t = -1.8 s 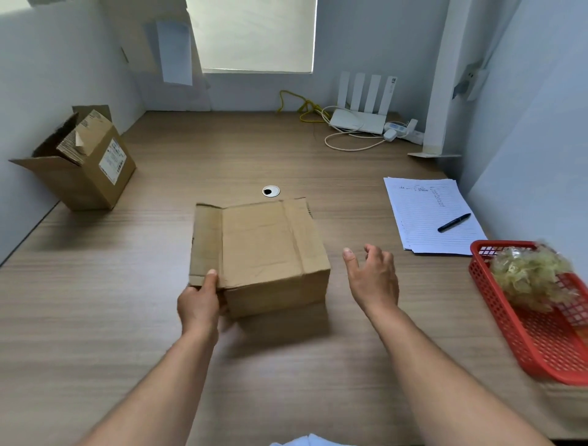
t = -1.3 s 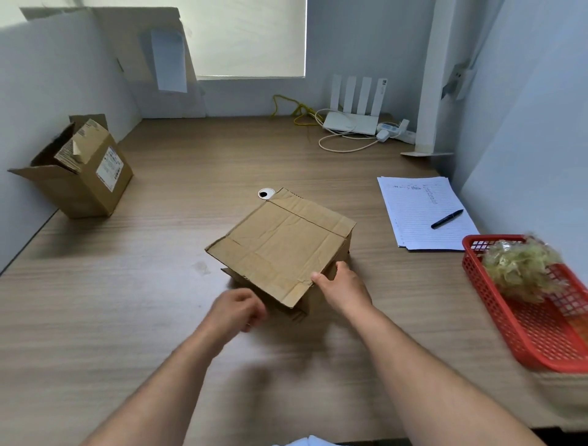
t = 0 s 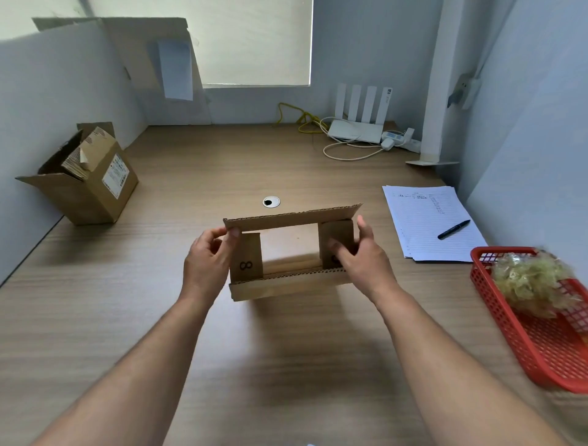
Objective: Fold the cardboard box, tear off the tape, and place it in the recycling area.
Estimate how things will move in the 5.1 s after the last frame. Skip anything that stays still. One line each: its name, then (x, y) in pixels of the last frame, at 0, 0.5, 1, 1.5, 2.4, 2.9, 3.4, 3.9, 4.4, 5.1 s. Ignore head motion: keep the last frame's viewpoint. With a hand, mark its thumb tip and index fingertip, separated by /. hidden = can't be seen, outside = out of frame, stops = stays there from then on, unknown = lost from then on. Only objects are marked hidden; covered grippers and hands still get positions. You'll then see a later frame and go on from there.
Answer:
brown cardboard box marked GX: (291, 254) (293, 258) (281, 254) (291, 257) (271, 269) (267, 283) (260, 278) (258, 287) (263, 326) outside
left hand: (237, 224)/(235, 231) (239, 229)/(238, 246) (263, 255)/(209, 234) (223, 276)/(232, 244) (255, 283)/(240, 252) (252, 313)/(240, 289) (250, 316)/(238, 289) (250, 316)/(237, 290) (235, 336)/(193, 319) outside
right hand: (330, 240)/(358, 216) (327, 245)/(358, 233) (353, 233)/(341, 241) (365, 250)/(350, 239) (314, 273)/(325, 253) (284, 304)/(293, 279) (266, 297)/(277, 271) (295, 295)/(325, 272) (314, 347)/(360, 346) outside

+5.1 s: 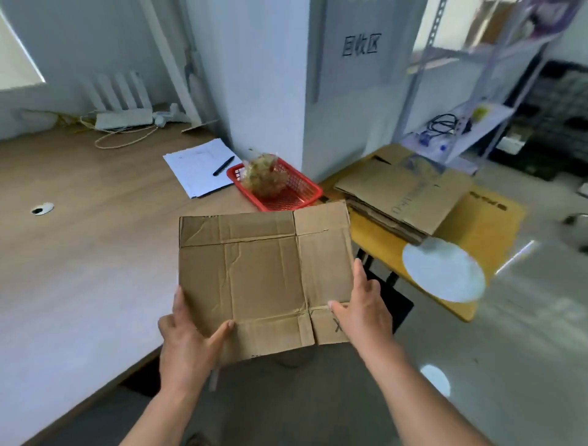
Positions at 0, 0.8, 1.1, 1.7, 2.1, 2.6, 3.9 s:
brown cardboard box marked GX: (266, 280) (477, 209) (468, 183) (447, 152) (446, 172) (447, 168) (472, 176)
left hand: (233, 321)/(178, 287) (436, 241)/(396, 205) (437, 215)/(396, 191) (423, 189)/(389, 179) (425, 208)/(391, 205) (441, 192)/(411, 191) (391, 282)/(360, 285)
right hand: (330, 296)/(363, 253) (526, 241)/(567, 210) (509, 205)/(535, 175) (445, 165)/(442, 140) (445, 182)/(438, 163) (427, 190)/(415, 174) (399, 250)/(389, 248)

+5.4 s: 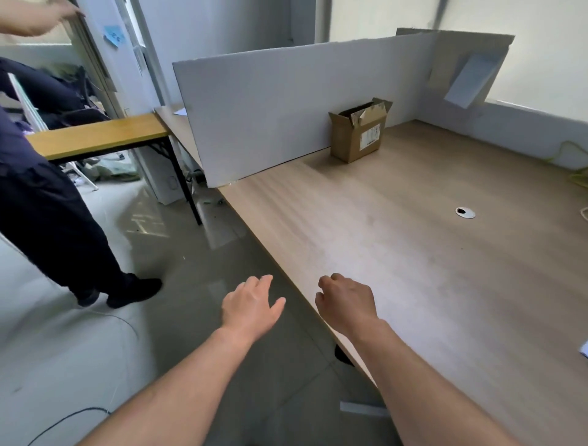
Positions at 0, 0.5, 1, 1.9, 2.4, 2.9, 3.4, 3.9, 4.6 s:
taped cardboard box with white shipping label: (358, 132) (358, 132) (358, 132) (355, 130) (340, 149) (360, 194) (370, 219) (359, 217) (353, 202)
left hand: (283, 290)/(268, 267) (272, 213)/(264, 197) (288, 161)/(288, 146) (332, 121)/(339, 112) (352, 134)/(352, 138) (355, 125)/(358, 130) (337, 132)/(339, 170) (320, 135)/(325, 177) (325, 132)/(325, 147)
right hand: (325, 287)/(324, 289) (301, 211)/(303, 215) (311, 168)/(314, 169) (343, 160)/(347, 163) (354, 130)/(352, 156) (408, 183)/(403, 186) (418, 187)/(411, 202) (423, 171)/(391, 199) (389, 170)/(386, 177)

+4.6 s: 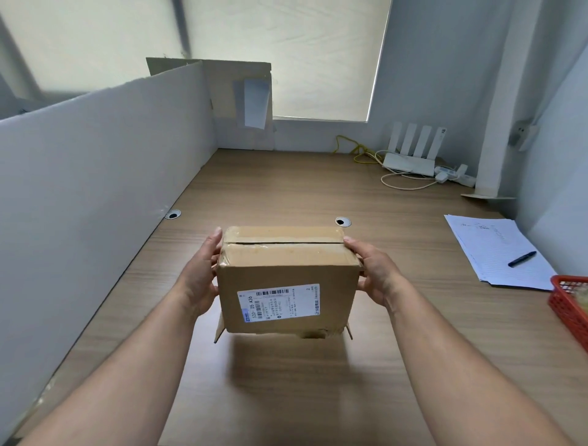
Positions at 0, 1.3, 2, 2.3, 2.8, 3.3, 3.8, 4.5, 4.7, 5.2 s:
taped cardboard box with white shipping label: (288, 283) (267, 300) (265, 296) (264, 296) (261, 289) (259, 283) (257, 282) (259, 286) stops
left hand: (225, 231)/(239, 251) (295, 266)/(294, 244) (292, 262)/(293, 241) (292, 261)/(293, 239) (285, 245)/(281, 229) (280, 230)/(278, 226) (278, 233)/(278, 225) (284, 247)/(282, 230) (285, 248)/(283, 231) (319, 260)/(279, 241)
right hand: (341, 241)/(336, 247) (320, 256)/(315, 260) (319, 251)/(314, 251) (323, 252)/(317, 253) (334, 247)/(332, 245) (302, 266)/(317, 252) (327, 235)/(325, 239) (302, 254)/(309, 248) (314, 248)/(315, 254) (313, 255)/(314, 258)

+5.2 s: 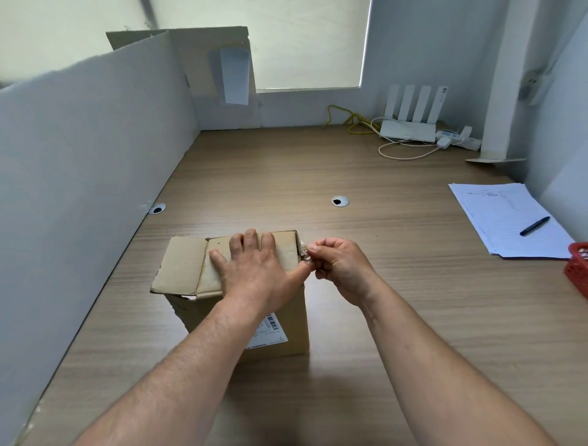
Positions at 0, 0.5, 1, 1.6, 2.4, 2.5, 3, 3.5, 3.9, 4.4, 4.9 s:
taped cardboard box with white shipping label: (244, 298) (241, 301) (241, 302) (241, 301) (231, 312) (231, 311) (230, 311) (224, 316) (217, 321) (288, 294) (293, 309)
left hand: (313, 255)/(267, 235) (305, 264)/(266, 227) (304, 263)/(272, 226) (308, 259)/(273, 226) (270, 239)/(289, 228) (276, 241)/(296, 235) (276, 246)/(296, 250) (269, 244)/(287, 244) (280, 327)/(263, 234) (271, 330)/(196, 250) (232, 317)/(224, 287)
right hand: (307, 249)/(307, 252) (319, 230)/(314, 241) (295, 240)/(302, 244) (301, 242)/(303, 245) (284, 245)/(287, 253) (287, 250)/(293, 254) (295, 264)/(290, 267) (280, 264)/(282, 261) (279, 268)/(277, 261) (237, 273)/(227, 264) (259, 293)/(243, 265)

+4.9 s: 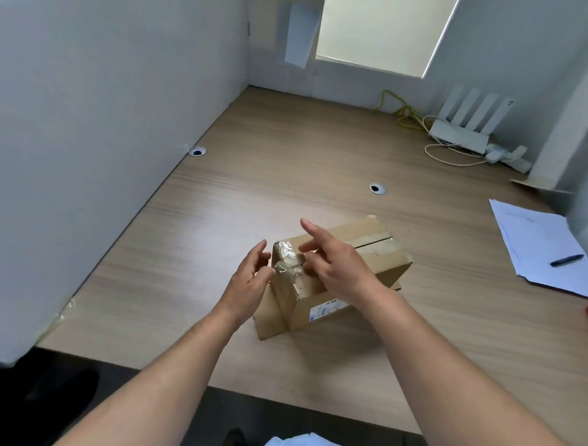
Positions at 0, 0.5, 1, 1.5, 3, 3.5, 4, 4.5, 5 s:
left hand: (275, 267)/(267, 238) (293, 260)/(289, 248) (303, 263)/(304, 254) (298, 251)/(298, 251) (286, 270)/(288, 271) (288, 252)/(285, 234) (306, 286)/(292, 239) (309, 285)/(289, 234) (318, 298)/(293, 245)
right hand: (307, 251)/(296, 221) (306, 248)/(310, 236) (315, 259)/(319, 246) (313, 258)/(317, 246) (303, 246)/(307, 230) (294, 260)/(296, 259) (329, 249)/(336, 254) (325, 249)/(328, 249) (338, 240)/(344, 231)

